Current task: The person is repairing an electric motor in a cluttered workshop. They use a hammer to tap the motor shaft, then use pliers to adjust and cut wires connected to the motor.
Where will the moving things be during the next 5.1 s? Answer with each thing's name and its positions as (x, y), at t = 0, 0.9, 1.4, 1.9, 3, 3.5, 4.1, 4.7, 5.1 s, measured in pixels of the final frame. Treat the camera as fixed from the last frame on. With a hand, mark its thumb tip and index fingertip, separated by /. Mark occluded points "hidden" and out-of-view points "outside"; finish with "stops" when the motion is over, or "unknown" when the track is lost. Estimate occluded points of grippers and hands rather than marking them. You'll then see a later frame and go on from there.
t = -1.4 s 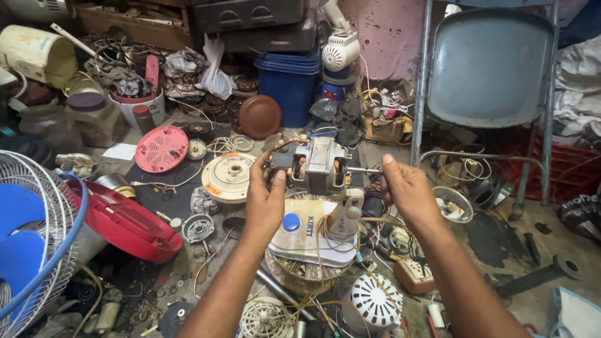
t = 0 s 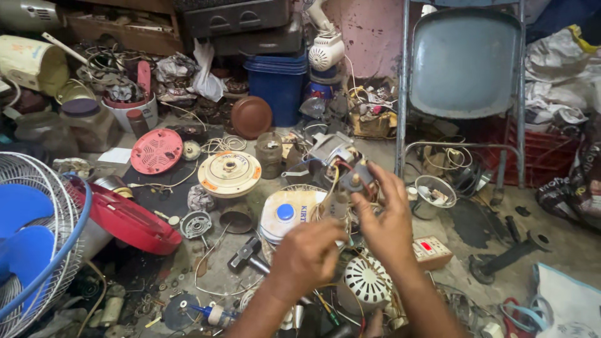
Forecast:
left hand: (330, 240)/(340, 231) (274, 157)/(281, 151) (276, 153)/(278, 157) (276, 150)/(277, 160) (276, 150)/(279, 144) (275, 151)/(278, 152) (275, 156)/(278, 147) (276, 156)/(277, 154) (277, 150)/(280, 157)
right hand: (356, 194)/(372, 164) (378, 158)/(379, 135) (375, 170)/(379, 137) (368, 173)/(377, 144) (370, 173)/(374, 145) (370, 173)/(373, 144) (369, 175)/(373, 145) (372, 172)/(376, 145) (375, 171)/(377, 144)

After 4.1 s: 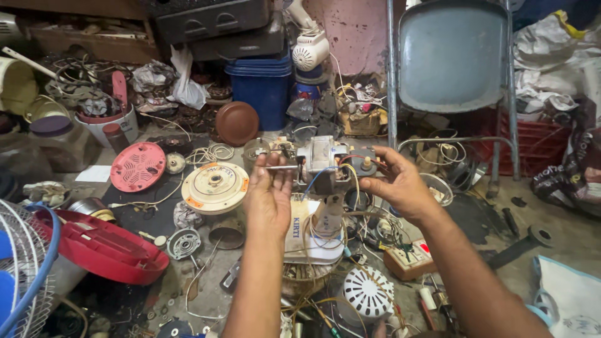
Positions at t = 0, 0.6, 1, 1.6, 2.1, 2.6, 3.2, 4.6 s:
left hand: (262, 169)/(264, 159) (262, 168)/(264, 166) (263, 162)/(267, 168) (266, 167)/(266, 176) (268, 174)/(265, 164) stops

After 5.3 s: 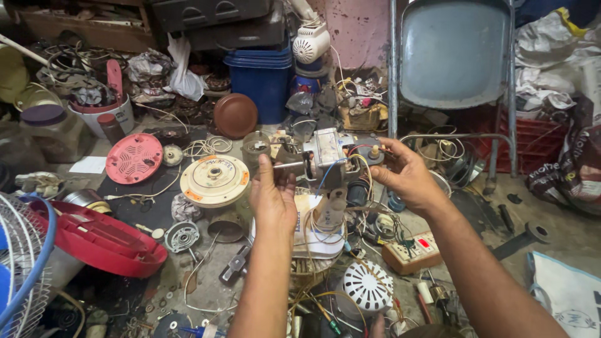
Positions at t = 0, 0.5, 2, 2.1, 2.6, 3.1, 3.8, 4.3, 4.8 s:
left hand: (263, 161)/(267, 165) (261, 159)/(270, 160) (281, 147)/(277, 142) (315, 136)/(314, 126) (334, 139)/(331, 127) (330, 136)/(323, 123) (291, 135)/(287, 119) (283, 175)/(282, 164) (329, 159)/(313, 134)
right hand: (370, 172)/(370, 144) (369, 173)/(372, 140) (362, 172)/(371, 138) (369, 167)/(380, 140) (400, 148)/(402, 147) (405, 194)/(409, 188) (344, 270)/(346, 256) (353, 209)/(368, 177) (336, 144)/(329, 147)

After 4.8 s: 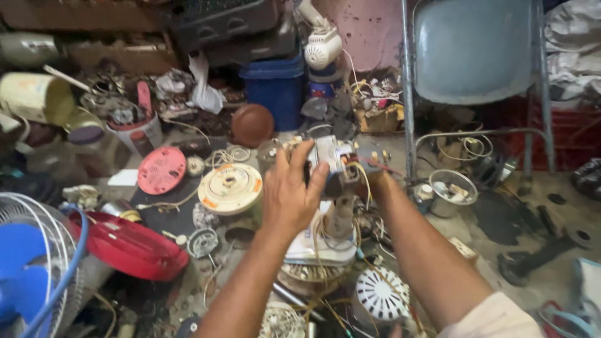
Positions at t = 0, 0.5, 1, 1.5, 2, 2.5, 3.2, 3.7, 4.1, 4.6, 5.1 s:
metal electric fan motor with shaft and wires: (328, 164) (327, 165) (328, 165) (328, 165) (327, 165) (327, 165) (328, 164) (329, 155) (327, 164) (326, 152) (328, 154)
left hand: (325, 165)/(310, 141) (321, 167)/(305, 143) (316, 165)/(307, 141) (315, 166)/(305, 141) (315, 166)/(307, 141) (315, 167)/(306, 142) (314, 167)/(306, 143) (311, 163)/(303, 139) (305, 162)/(300, 152) (313, 163)/(305, 141) (312, 163)/(306, 141)
right hand: (344, 149)/(337, 152) (353, 154)/(343, 153) (383, 172)/(367, 171) (378, 177)/(362, 161) (381, 174)/(370, 170) (380, 169)/(366, 165) (378, 173)/(365, 163) (378, 176)/(375, 173) (376, 174)/(374, 165) (381, 166)/(370, 161) (377, 168)/(366, 167)

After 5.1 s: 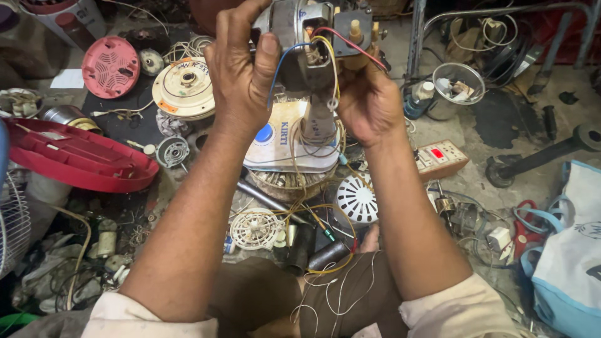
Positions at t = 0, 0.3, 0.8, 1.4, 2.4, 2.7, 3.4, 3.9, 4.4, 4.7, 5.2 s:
metal electric fan motor with shaft and wires: (300, 31) (300, 30) (300, 32) (300, 49) (300, 44) (294, 43) (300, 46) (299, 49) (297, 43) (295, 50) (297, 58)
left hand: (272, 42)/(266, 8) (271, 40)/(263, 6) (273, 43)/(263, 10) (278, 49)/(267, 10) (271, 56)/(249, 11) (305, 129)/(319, 125) (336, 95)/(344, 89) (347, 70)/(348, 57) (351, 61)/(354, 49) (343, 76)/(353, 63) (338, 92)/(356, 81)
right hand: (368, 55)/(355, 53) (368, 63)/(363, 46) (372, 70)/(369, 65) (370, 97)/(374, 82) (368, 1)/outside (349, 5)/outside (353, 10)/outside (351, 5)/outside outside (356, 18)/(348, 1) (357, 47)/(352, 23)

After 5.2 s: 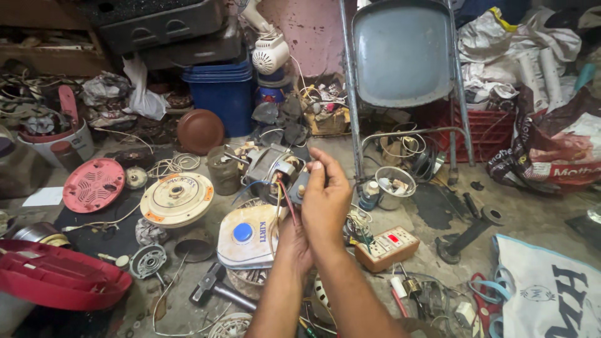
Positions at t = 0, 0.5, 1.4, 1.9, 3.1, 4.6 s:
metal electric fan motor with shaft and wires: (274, 173) (284, 163) (281, 169) (282, 165) (276, 164) (259, 163)
left hand: (307, 194)/(319, 186) (320, 166)/(319, 160) (302, 135)/(283, 146) (296, 125)/(272, 141) (292, 123)/(272, 141) (275, 120)/(245, 131)
right hand: (317, 165)/(312, 150) (304, 128)/(296, 121) (313, 172)/(307, 166) (306, 161)/(299, 163) (301, 147)/(295, 143) (282, 157)/(279, 174)

